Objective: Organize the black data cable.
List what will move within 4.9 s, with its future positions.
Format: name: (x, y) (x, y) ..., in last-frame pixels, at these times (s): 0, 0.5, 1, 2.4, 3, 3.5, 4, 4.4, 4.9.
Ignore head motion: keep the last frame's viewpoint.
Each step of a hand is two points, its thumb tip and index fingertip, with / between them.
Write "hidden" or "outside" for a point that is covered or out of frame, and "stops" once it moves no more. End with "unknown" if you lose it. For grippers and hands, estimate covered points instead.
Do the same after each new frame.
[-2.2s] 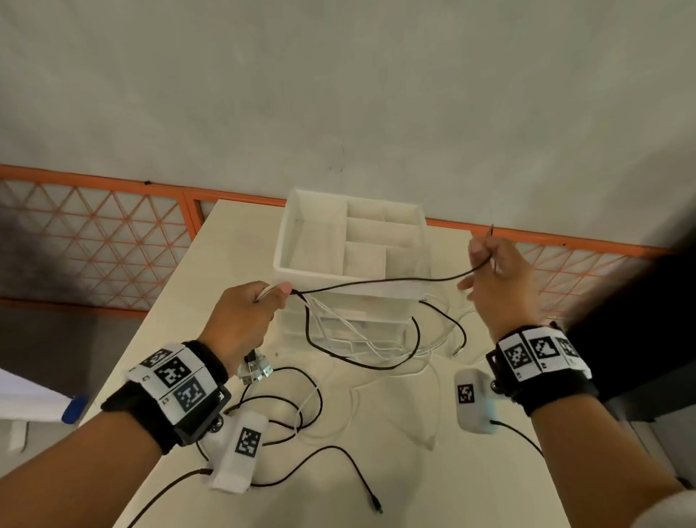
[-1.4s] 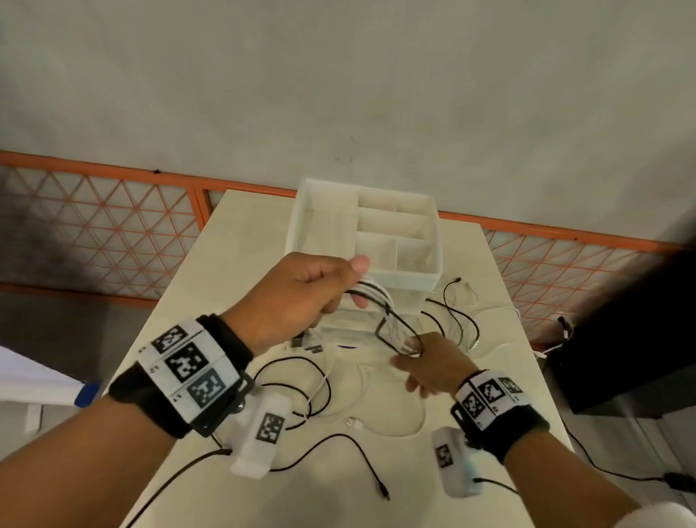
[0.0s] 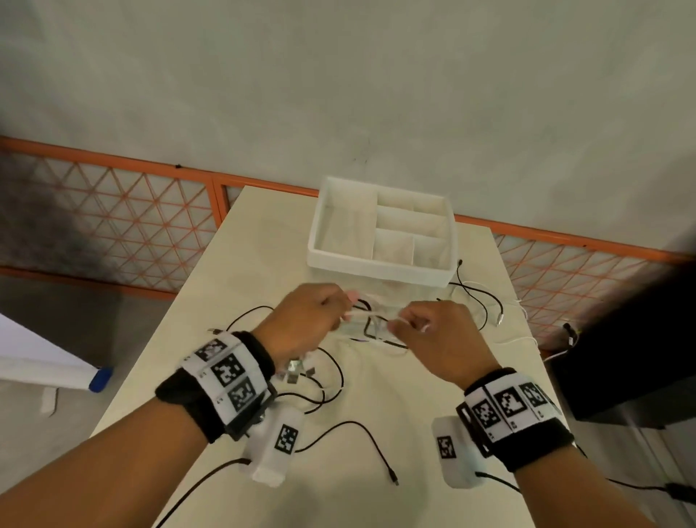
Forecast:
bundle of black and white cables: (370, 327) (384, 330) (393, 321) (394, 342) (342, 324) (389, 327) (394, 299) (412, 296) (406, 296)
black data cable: (328, 381) (328, 381) (328, 381) (328, 381) (362, 360) (420, 298) (423, 312) (440, 267) (471, 263)
left hand: (354, 289)/(348, 318) (326, 270)/(305, 302) (333, 272)/(315, 297) (307, 339)/(316, 357) (318, 311)/(313, 329) (342, 279)/(339, 295) (356, 248)/(355, 267) (389, 254)/(390, 271) (367, 241)/(355, 259)
right hand: (391, 321)/(408, 340) (463, 263)/(467, 283) (487, 284)/(497, 277) (360, 403)/(348, 388) (357, 337)/(360, 343) (434, 294)/(430, 301) (453, 290)/(449, 294) (436, 275)/(421, 269) (474, 299)/(474, 314)

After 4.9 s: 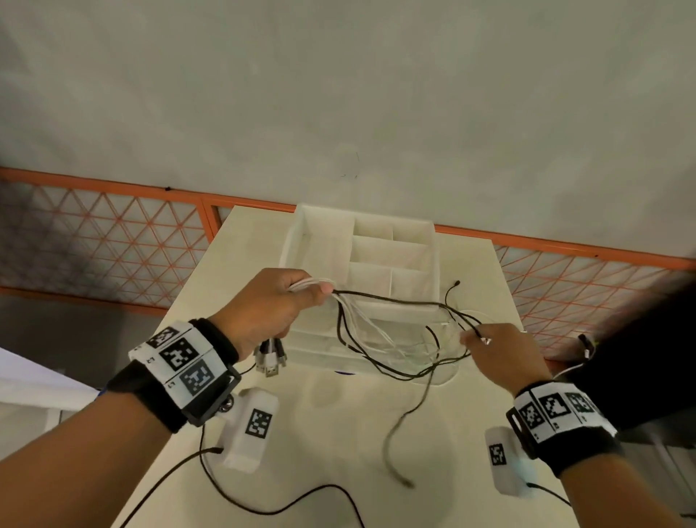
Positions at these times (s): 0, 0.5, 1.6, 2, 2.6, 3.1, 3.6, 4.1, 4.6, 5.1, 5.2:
bundle of black and white cables: (375, 346) (377, 356) (361, 389) (332, 399) (322, 394) (315, 409) (318, 407) (362, 403) (343, 369) (361, 387) (360, 383)
black data cable: (266, 513) (266, 513) (266, 513) (266, 513) (266, 513) (204, 501) (298, 398) (397, 329) (348, 363) (386, 321) (386, 333)
left hand: (331, 285)/(319, 305) (320, 286)/(319, 321) (278, 402)/(274, 421) (313, 397)/(300, 427) (237, 406)/(235, 421) (242, 410)/(214, 429) (281, 385)/(268, 413) (284, 369)/(280, 392) (329, 339)/(328, 363) stops
right hand: (462, 334)/(462, 352) (475, 336)/(468, 314) (428, 395)/(435, 375) (323, 414)/(319, 392) (242, 473)/(243, 460) (235, 500)/(247, 492) (331, 383)/(316, 375) (488, 292)/(482, 291) (352, 363)/(346, 339) (417, 315)/(415, 319) (417, 331)/(416, 335)

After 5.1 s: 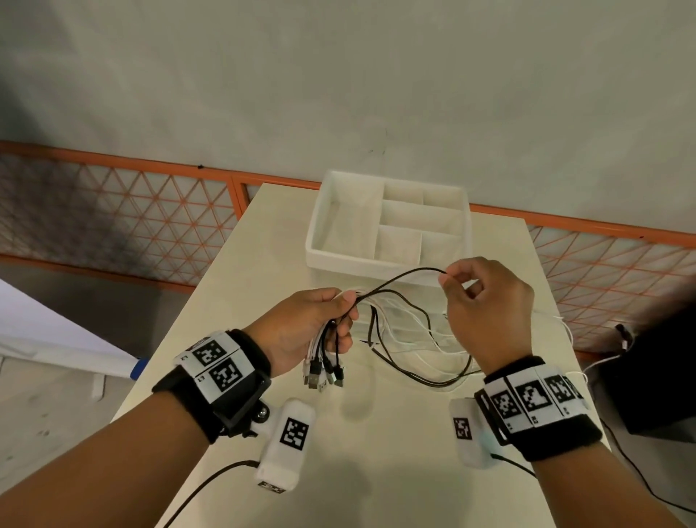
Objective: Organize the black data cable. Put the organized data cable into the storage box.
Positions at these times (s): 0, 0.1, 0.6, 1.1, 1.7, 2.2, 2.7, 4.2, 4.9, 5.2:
bundle of black and white cables: (389, 343) (388, 339) (392, 337) (393, 358) (401, 292) (418, 267) (387, 255) (329, 230) (333, 197) (362, 211)
black data cable: (419, 269) (417, 283) hidden hidden hidden hidden hidden hidden hidden hidden
left hand: (354, 294)/(355, 316) (354, 296)/(354, 318) (375, 306)/(344, 338) (365, 335)/(352, 360) (340, 300)/(322, 319) (415, 249)/(406, 273) (349, 209)/(335, 231) (340, 214)/(323, 231) (310, 108)/(308, 129) (345, 129)/(351, 148)
right hand: (448, 275)/(446, 279) (448, 293)/(446, 296) (387, 363)/(406, 373) (377, 377)/(379, 324) (432, 294)/(469, 299) (396, 273)/(411, 264) (433, 307)/(464, 308) (353, 255)/(361, 230) (409, 363)/(446, 386) (468, 301)/(460, 336)

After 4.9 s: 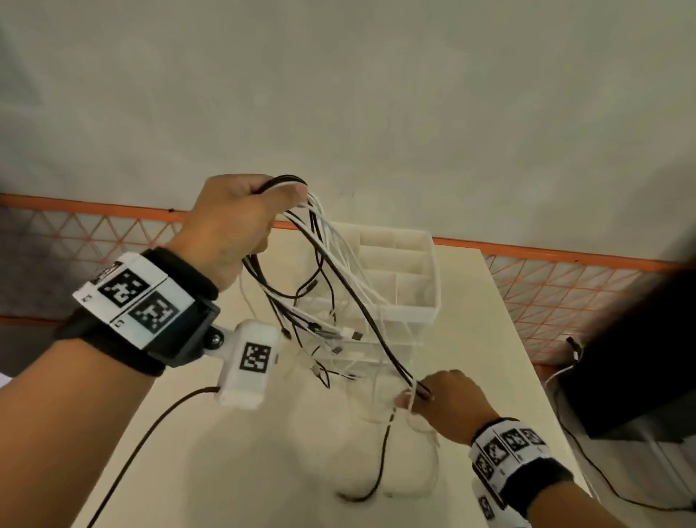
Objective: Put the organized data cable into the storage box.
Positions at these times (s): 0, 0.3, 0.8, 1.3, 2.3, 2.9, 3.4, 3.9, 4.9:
bundle of black and white cables: (321, 250) (346, 261) (334, 268) (344, 292) (342, 287) (325, 248) (334, 253) (350, 277) (377, 250)
left hand: (304, 184)/(301, 200) (334, 201)/(340, 216) (325, 213)/(333, 228) (347, 241)/(342, 290) (351, 240)/(332, 278) (302, 165)/(308, 208) (325, 185)/(309, 227) (315, 228)/(282, 277) (361, 230)/(367, 266)
right hand: (395, 395)/(429, 414) (442, 334)/(437, 366) (428, 423)/(420, 381) (375, 266)/(391, 267) (376, 272)/(374, 267) (406, 395)/(409, 345) (411, 366)/(415, 373) (390, 291)/(395, 315) (384, 275)/(410, 280)

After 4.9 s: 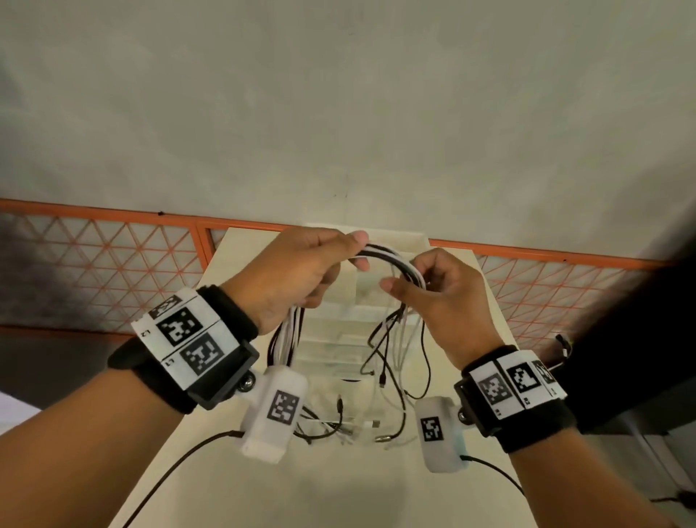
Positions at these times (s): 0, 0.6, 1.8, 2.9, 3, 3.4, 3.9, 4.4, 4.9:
bundle of black and white cables: (378, 254) (366, 268) (377, 309) (390, 403) (391, 406) (355, 341) (353, 340) (362, 329) (355, 345)
left hand: (364, 234)/(369, 270) (342, 234)/(345, 263) (310, 304)/(299, 358) (318, 322)/(300, 366) (331, 330)/(317, 364) (347, 341)/(350, 350) (333, 348)/(332, 362) (319, 276)/(355, 319) (369, 302)/(366, 342)
right hand: (385, 279)/(411, 283) (431, 323)/(436, 346) (465, 294)/(468, 308) (453, 430)/(436, 402) (436, 409)/(422, 400) (352, 349)/(381, 327) (363, 349)/(359, 344) (357, 333)/(343, 311) (352, 328)/(329, 328)

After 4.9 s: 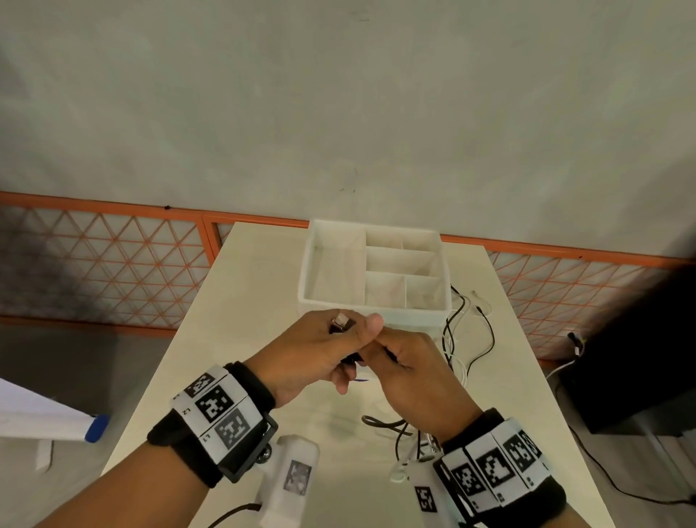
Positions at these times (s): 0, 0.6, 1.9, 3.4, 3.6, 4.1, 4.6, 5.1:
bundle of black and white cables: (364, 351) (368, 347) (365, 340) (388, 323) (386, 329) (381, 301) (368, 297) (367, 318)
left hand: (380, 306)/(376, 348) (360, 308)/(379, 332) (351, 321)/(352, 325) (374, 291)/(354, 338) (367, 290)/(343, 336) (355, 261)/(332, 303) (414, 288)/(394, 332) (395, 342)/(382, 350)
right hand: (361, 332)/(337, 332) (353, 344)/(334, 317) (345, 341)/(346, 342) (398, 328)/(386, 329) (365, 352)/(363, 305) (418, 306)/(400, 338) (385, 320)/(366, 322) (386, 313)/(352, 287)

